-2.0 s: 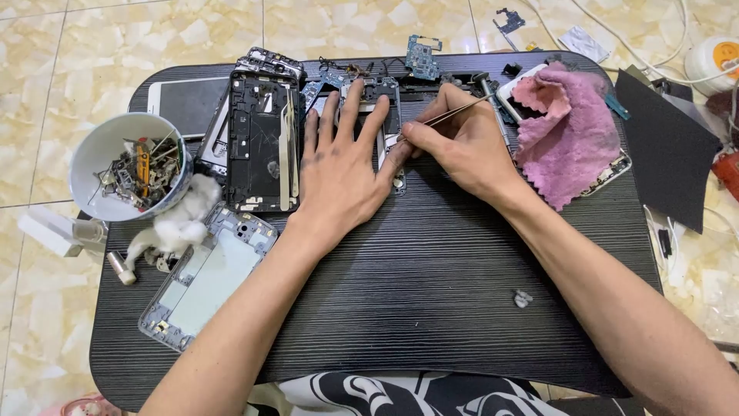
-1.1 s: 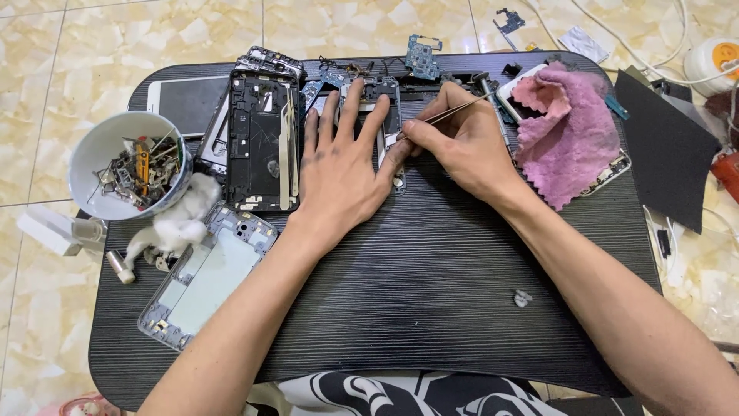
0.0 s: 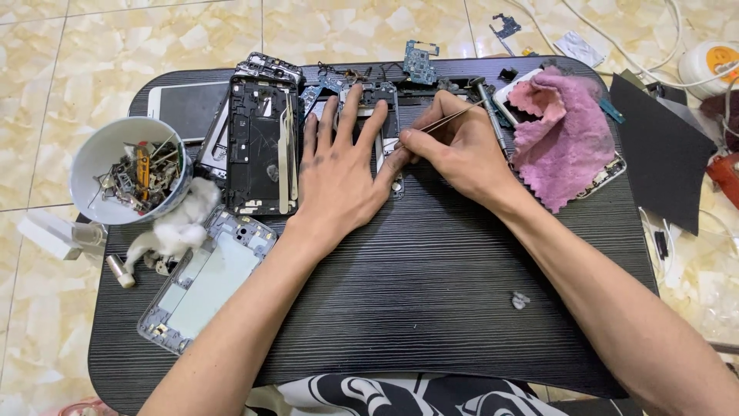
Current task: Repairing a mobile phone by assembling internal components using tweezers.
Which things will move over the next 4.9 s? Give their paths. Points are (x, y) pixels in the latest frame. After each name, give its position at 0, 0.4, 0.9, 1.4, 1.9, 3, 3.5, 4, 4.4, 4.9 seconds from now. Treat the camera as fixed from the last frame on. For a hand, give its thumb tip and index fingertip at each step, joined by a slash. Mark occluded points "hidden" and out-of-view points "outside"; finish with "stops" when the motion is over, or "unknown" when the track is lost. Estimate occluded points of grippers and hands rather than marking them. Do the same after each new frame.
metal tweezers: (440, 121) (438, 121) (437, 120) (438, 122) (438, 123) (461, 118) (462, 145) (435, 165) (426, 177) (422, 183)
left hand: (406, 151)/(384, 108) (404, 150)/(383, 107) (406, 149)/(384, 107) (404, 149)/(383, 107) (406, 149)/(383, 108) (419, 166)/(374, 101) (420, 169)/(370, 101) (411, 167)/(366, 103) (403, 170)/(365, 105) (400, 164)/(366, 104)
right hand: (401, 139)/(417, 134) (397, 137)/(414, 135) (401, 137)/(414, 134) (403, 138)/(414, 133) (402, 139)/(414, 133) (422, 147)/(427, 131) (416, 146)/(436, 157) (403, 153)/(417, 161) (397, 160)/(410, 166) (395, 165)/(408, 170)

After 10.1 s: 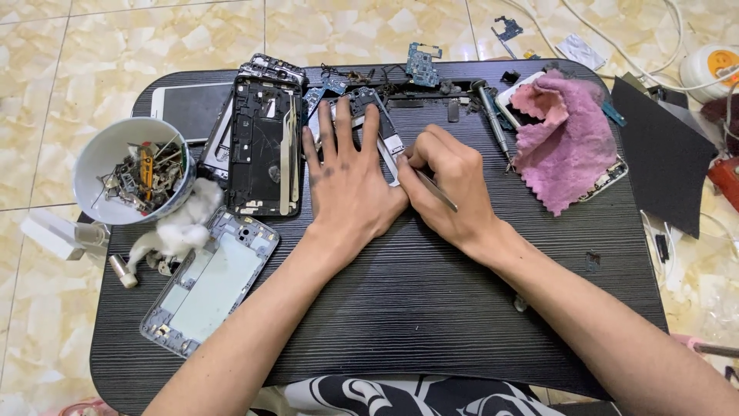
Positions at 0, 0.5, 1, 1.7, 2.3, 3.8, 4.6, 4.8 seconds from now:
metal tweezers: (426, 183) (428, 182) (431, 176) (448, 162) (464, 134) (439, 176) (391, 185) (374, 168)
left hand: (400, 170)/(372, 113) (399, 170)/(372, 111) (400, 168)/(373, 111) (416, 171)/(376, 111) (429, 172)/(354, 102) (326, 256)/(332, 250) (324, 151)/(318, 148) (322, 157)/(318, 147)
right hand: (401, 156)/(416, 172) (396, 158)/(412, 174) (402, 155)/(414, 168) (407, 158)/(411, 158) (427, 143)/(426, 134) (404, 153)/(386, 132) (349, 171)/(376, 145) (353, 180)/(381, 131)

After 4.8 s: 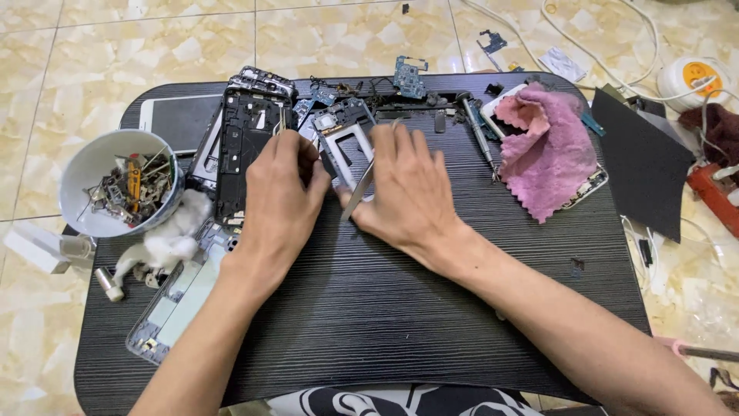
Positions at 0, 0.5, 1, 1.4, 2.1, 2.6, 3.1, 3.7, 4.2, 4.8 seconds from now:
metal tweezers: (365, 177) (431, 165) (456, 172) (427, 216) (455, 162) (478, 146) (473, 152) (477, 158) (479, 166) (482, 163)
grey-blue phone midframe with rectangular opening: (353, 156) (390, 155) (404, 154) (393, 182) (413, 181) (436, 177) (448, 167) (450, 172) (451, 169) (457, 169)
left hand: (314, 167)/(310, 157) (325, 161)/(319, 154) (331, 138)/(325, 131) (392, 156)/(377, 159) (374, 158)/(370, 144) (374, 164)/(369, 144) (396, 151)/(392, 129) (426, 119)/(420, 101) (428, 112)/(425, 104) (416, 122)/(411, 119)
right hand: (345, 189)/(372, 141) (388, 180)/(435, 126) (411, 174)/(457, 132) (391, 206)/(426, 165) (420, 159)/(457, 125) (447, 150)/(484, 115) (440, 153)/(445, 135) (430, 165)/(424, 138) (433, 152)/(441, 140) (435, 152)/(439, 143)

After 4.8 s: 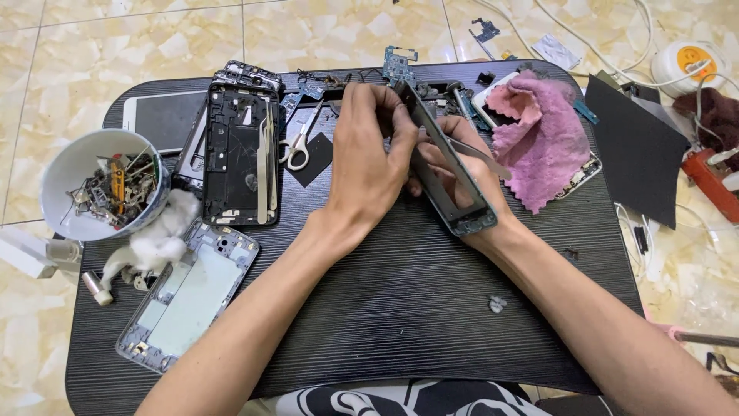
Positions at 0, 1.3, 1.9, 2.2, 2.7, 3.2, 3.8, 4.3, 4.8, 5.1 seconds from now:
metal tweezers: (471, 153) (479, 151) (474, 155) (478, 149) (461, 155) (450, 168) (465, 162) (478, 151) stops
grey-blue phone midframe with rectangular opening: (445, 159) (450, 157) (449, 160) (454, 155) (436, 164) (421, 171) (425, 166) (438, 153) (435, 161) (434, 163)
left hand: (401, 112)/(397, 108) (415, 105)/(413, 95) (409, 104)/(404, 104) (396, 96)/(390, 97) (398, 105)/(396, 100) (361, 120)/(365, 124) (367, 126)/(360, 119) (366, 139)/(368, 125) (363, 117)/(314, 59) (364, 117)/(314, 60)
right hand: (422, 142)/(427, 133) (434, 141)/(426, 126) (424, 139)/(421, 131) (431, 145)/(434, 126) (423, 150)/(433, 137) (427, 140)/(445, 123) (437, 132)/(454, 117) (454, 128)/(477, 104) (451, 133)/(469, 113) (450, 135)/(471, 115)

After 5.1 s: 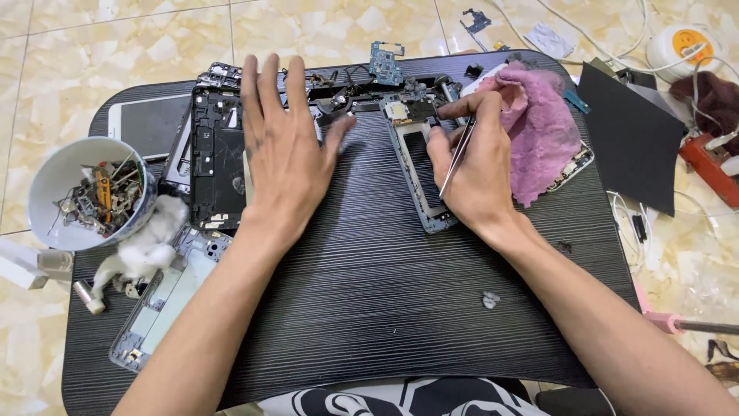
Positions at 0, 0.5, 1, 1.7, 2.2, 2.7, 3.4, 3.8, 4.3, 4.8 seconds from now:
metal tweezers: (457, 154) (414, 192) (409, 195) (419, 177) (419, 177) (419, 177) (419, 177) (419, 177) hidden hidden
grey-blue phone midframe with rectangular opening: (423, 162) (392, 189) (383, 212) (388, 206) (383, 205) (380, 206) (379, 210) (380, 213) (382, 215) (386, 208)
precision screwdriver: (446, 91) hidden hidden (449, 115) (440, 99) (360, 122) (336, 123) (342, 119) (362, 121) (341, 119)
left hand: (352, 118)/(298, 63) (330, 115)/(313, 97) (378, 167)/(365, 142) (389, 177)/(339, 143) (363, 172)/(330, 156) (366, 178)/(326, 162) (357, 185)/(329, 165) (361, 182)/(340, 165) (360, 177)/(344, 176) (370, 191)/(336, 161)
right hand: (437, 133)/(457, 112) (405, 160)/(413, 135) (420, 167)/(389, 146) (457, 129)/(465, 98) (460, 112)/(463, 76) (367, 129)/(373, 96) (339, 145)/(368, 80) (362, 134)/(372, 73) (360, 145)/(399, 66) (346, 137)/(372, 73)

